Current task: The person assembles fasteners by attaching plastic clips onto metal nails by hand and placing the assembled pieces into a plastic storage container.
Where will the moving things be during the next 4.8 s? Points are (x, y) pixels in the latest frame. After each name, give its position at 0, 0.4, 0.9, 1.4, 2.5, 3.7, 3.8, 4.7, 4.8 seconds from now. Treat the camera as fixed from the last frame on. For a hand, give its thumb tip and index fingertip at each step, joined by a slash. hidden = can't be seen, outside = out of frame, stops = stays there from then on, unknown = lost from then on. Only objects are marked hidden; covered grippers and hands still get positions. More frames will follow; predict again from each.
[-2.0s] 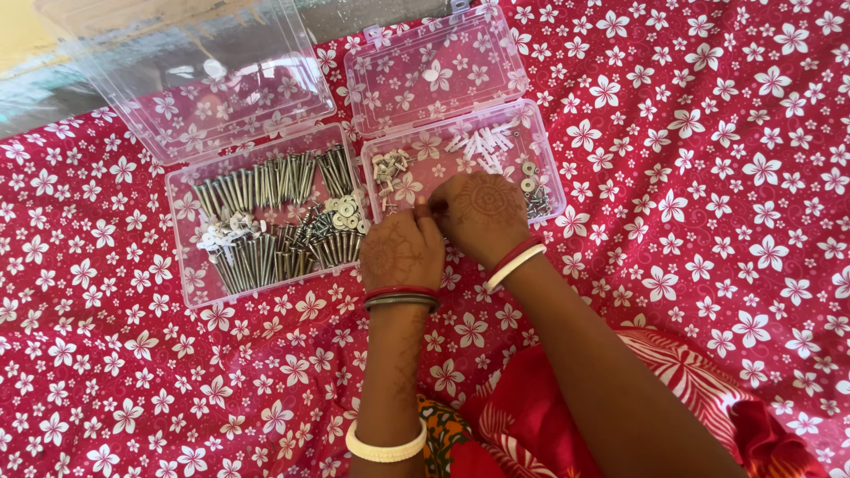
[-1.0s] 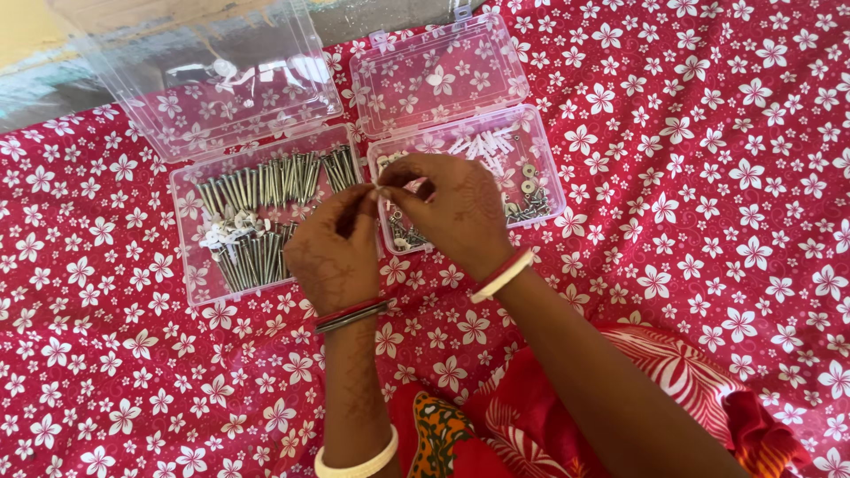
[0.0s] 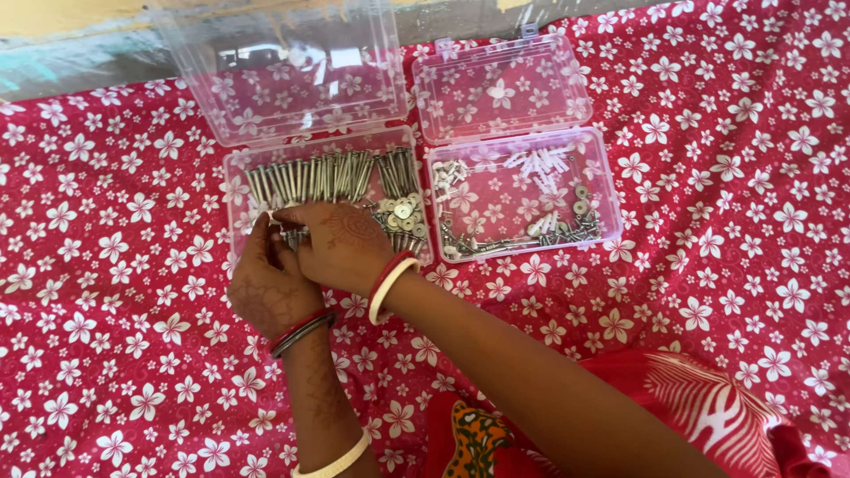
small white cable clip with nail: hidden hidden hidden hidden (499, 175) (395, 202) (358, 211) (261, 238) (260, 238)
left hand: (277, 239)/(267, 219) (268, 237)/(254, 219) (382, 175)/(403, 170) (474, 165)/(472, 185) (505, 175)/(495, 186) (391, 202)/(384, 189) (353, 212)/(349, 202) (261, 244)/(251, 238) (258, 245)/(243, 234)
right hand: (303, 241)/(279, 218) (296, 245)/(276, 215) (447, 163)/(413, 162) (503, 174)/(490, 158) (517, 184)/(515, 175) (408, 197)/(407, 185) (371, 203)/(363, 189) (272, 236)/(266, 230) (273, 238)/(268, 226)

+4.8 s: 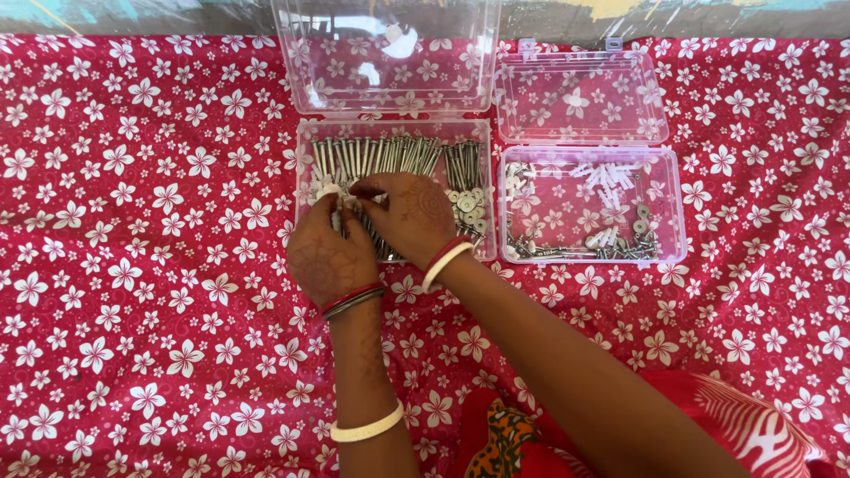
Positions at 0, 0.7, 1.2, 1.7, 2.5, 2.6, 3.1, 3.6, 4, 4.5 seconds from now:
small white cable clip with nail: hidden hidden hidden hidden (546, 189) (541, 190) (442, 189) (366, 198) (363, 203) (374, 194)
left hand: (344, 205)/(330, 192) (401, 166)/(448, 130) (527, 168)/(553, 152) (537, 178)/(550, 178) (585, 193)/(577, 180) (579, 193)/(570, 183) (463, 190)/(457, 177) (364, 208)/(358, 198) (356, 208)/(345, 200) (247, 195)/(301, 149)
right hand: (360, 201)/(354, 189) (612, 145)/(524, 132) (685, 166)/(610, 157) (596, 181)/(585, 173) (601, 191)/(596, 179) (593, 193)/(590, 179) (476, 191)/(473, 178) (386, 200)/(378, 188) (378, 206)/(368, 188) (467, 148)/(400, 150)

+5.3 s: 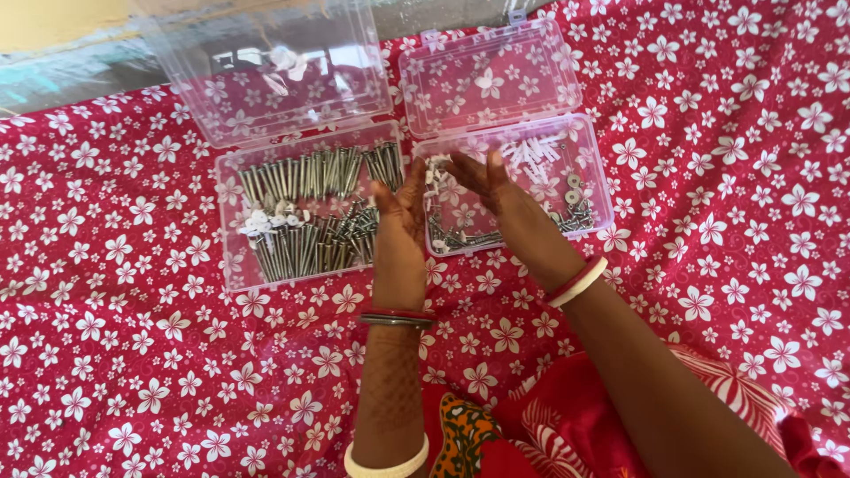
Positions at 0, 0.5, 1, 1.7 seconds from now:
left hand: (370, 188)/(420, 157) (408, 185)/(436, 180) (425, 190)/(443, 197) (455, 196)/(451, 185)
right hand: (500, 153)/(454, 150) (464, 189)/(444, 177) (482, 190)/(484, 187) (471, 197)/(472, 185)

